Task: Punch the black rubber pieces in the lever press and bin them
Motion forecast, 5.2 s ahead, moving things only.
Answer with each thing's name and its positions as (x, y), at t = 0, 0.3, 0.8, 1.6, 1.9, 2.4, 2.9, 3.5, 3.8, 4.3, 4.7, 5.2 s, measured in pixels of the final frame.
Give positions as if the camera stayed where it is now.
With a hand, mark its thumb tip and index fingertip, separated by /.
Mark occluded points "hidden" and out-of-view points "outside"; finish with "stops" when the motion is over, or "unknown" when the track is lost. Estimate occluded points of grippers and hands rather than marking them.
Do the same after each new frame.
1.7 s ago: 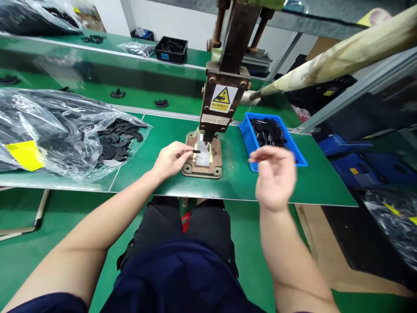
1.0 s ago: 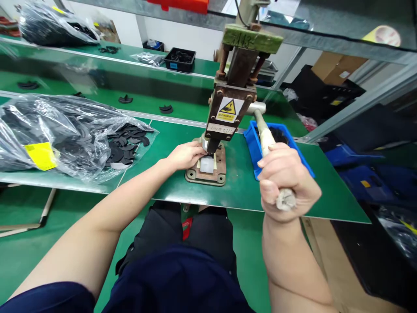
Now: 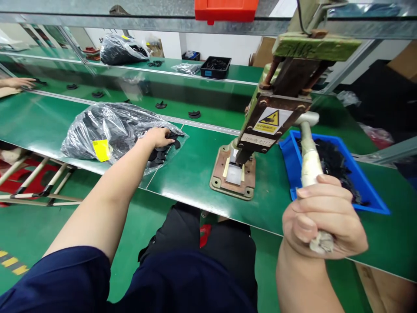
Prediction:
tape-wrapped press lever: (311, 163) (312, 164) (313, 168) (316, 171) (318, 169) (312, 165) (312, 167) (311, 169) (311, 170) (310, 170) (309, 170) (304, 167)
curved black rubber piece: (172, 136) (173, 138) (197, 153) (231, 162) (231, 163) (235, 167) stops
curved black rubber piece: hidden hidden hidden hidden hidden (175, 149) (174, 149) (206, 160) (223, 156) (228, 160) (228, 161) (226, 163)
left hand: (174, 142)/(170, 134) (174, 146)/(172, 137) (196, 155)/(195, 153) (240, 162)/(228, 162) (240, 165)/(231, 163) (233, 168)/(230, 166) (170, 154)/(172, 147) (204, 163)/(209, 154) (226, 160)/(223, 151) (234, 162)/(226, 160) (234, 162)/(223, 160) (233, 162)/(225, 163)

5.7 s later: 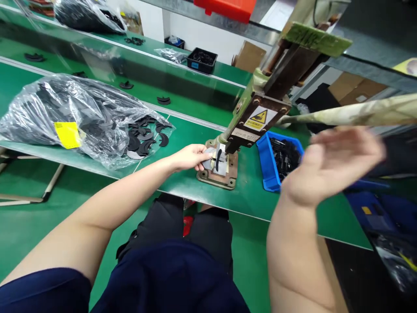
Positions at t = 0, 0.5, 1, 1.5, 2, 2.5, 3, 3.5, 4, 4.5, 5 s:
thin black strip: hidden (219, 185) (227, 195) (217, 192) hidden hidden hidden hidden hidden hidden hidden
curved black rubber piece: (218, 159) (217, 184) (222, 192) (215, 189) (202, 158) (203, 111) (197, 113) stops
curved black rubber piece: (209, 158) (203, 183) (209, 191) (208, 192) (199, 157) (203, 109) (198, 113) stops
thin black strip: hidden hidden hidden hidden hidden hidden hidden hidden (293, 167) (281, 195) (236, 203)
left hand: (218, 155)/(206, 157) (217, 181)/(204, 182) (222, 187)/(211, 188) (216, 191)/(206, 184) (205, 156)/(195, 160) (199, 111)/(199, 113) (197, 128)/(196, 127) (199, 140)/(196, 138) (199, 138)/(197, 138) (199, 148)/(194, 147) (213, 205)/(220, 194)
right hand: (287, 151)/(310, 139) (210, 184)/(212, 182) (215, 192)/(216, 190) (215, 196)/(214, 193) (232, 189)/(234, 179) (249, 188)/(248, 184) (259, 187)/(250, 185) (282, 165)/(285, 164) (284, 163)/(287, 163) (269, 198)/(271, 193) (228, 207)/(230, 202)

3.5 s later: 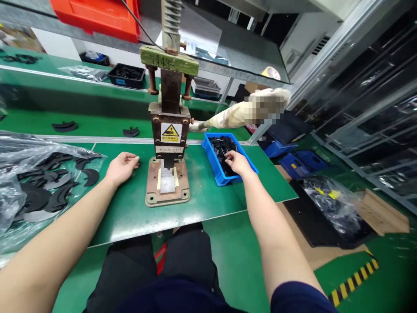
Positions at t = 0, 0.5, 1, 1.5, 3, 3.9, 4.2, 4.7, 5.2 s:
tape-wrapped press lever: (244, 113) (244, 113) (244, 113) (244, 113) (195, 161) (200, 162) stops
thin black strip: hidden (227, 158) (208, 195) (163, 226) (154, 173) (161, 173) (161, 173) (161, 173) hidden
curved black rubber piece: hidden hidden hidden hidden hidden (130, 175) (142, 174) (151, 167) (160, 169)
left hand: (139, 159)/(136, 158) (139, 157)/(136, 158) (138, 170)/(133, 169) (159, 231)/(162, 215) (156, 172)/(162, 170) (125, 179)/(126, 172) (141, 179)/(138, 178) (156, 167)/(147, 170) (169, 168)/(161, 169)
right hand: (223, 157)/(226, 155) (223, 156)/(226, 154) (212, 195)/(212, 190) (180, 221)/(178, 216) (198, 200)/(197, 201) (199, 200)/(204, 201) stops

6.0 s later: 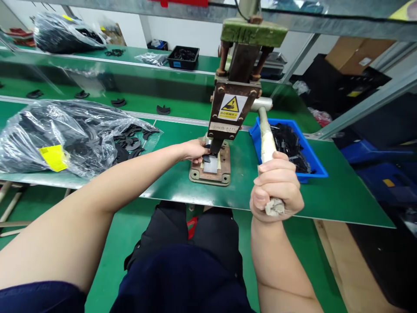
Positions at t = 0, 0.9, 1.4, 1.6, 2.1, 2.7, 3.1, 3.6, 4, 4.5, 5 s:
tape-wrapped press lever: (268, 145) (261, 141) (261, 142) (262, 143) (266, 145) (263, 146) (261, 145) (260, 145) (259, 144) (258, 144) hidden
curved black rubber piece: hidden (150, 130) (154, 133) (155, 133) (162, 139) (179, 159) (191, 153) (202, 148) (203, 150) (203, 152) (197, 157)
left hand: (217, 155)/(211, 153) (149, 130)/(146, 126) (153, 138)/(157, 132) (153, 138)/(155, 133) (167, 138)/(164, 132) (178, 158)/(178, 153) (194, 157)/(188, 156) (209, 150)/(202, 151) (210, 150)/(200, 151) (210, 151)/(201, 153) (206, 152)/(197, 157)

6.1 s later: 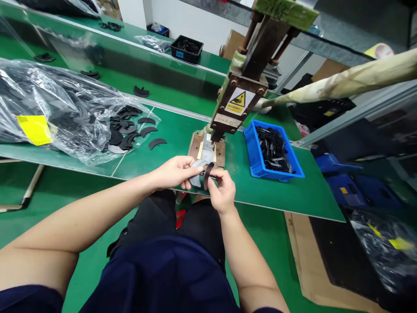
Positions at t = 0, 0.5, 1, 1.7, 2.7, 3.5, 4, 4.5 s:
curved black rubber piece: (207, 175) (206, 170) (212, 176) (214, 181) (183, 92) stops
curved black rubber piece: (197, 172) (201, 176) (208, 179) (211, 184) (183, 91) stops
curved black rubber piece: (157, 142) (157, 142) (157, 142) (157, 142) (157, 142) (162, 143) (165, 151) (181, 153)
left hand: (208, 170)/(195, 173) (205, 174)/(191, 181) (207, 175)/(192, 181) (209, 179)/(202, 173) unknown
right hand: (207, 179)/(208, 173) (205, 182)/(205, 178) (209, 185)/(208, 180) (211, 188)/(211, 184) (234, 172)/(234, 170) (229, 167)/(231, 164) (230, 170)/(232, 165) (236, 173)/(234, 171)

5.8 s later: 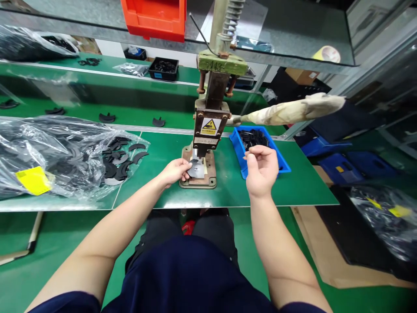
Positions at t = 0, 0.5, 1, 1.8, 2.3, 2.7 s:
curved black rubber piece: (195, 170) (198, 168) (196, 167) (186, 157) (185, 157) (195, 164)
left hand: (195, 164)/(189, 168) (200, 162)/(193, 167) (202, 160)/(194, 164) (183, 161)/(182, 160) (183, 160)/(181, 161) (198, 157)/(191, 161)
right hand: (250, 155)/(253, 150) (247, 166)/(250, 161) (247, 168)/(249, 164) (247, 172)/(250, 168) (248, 172)/(251, 168) (311, 140)/(313, 121)

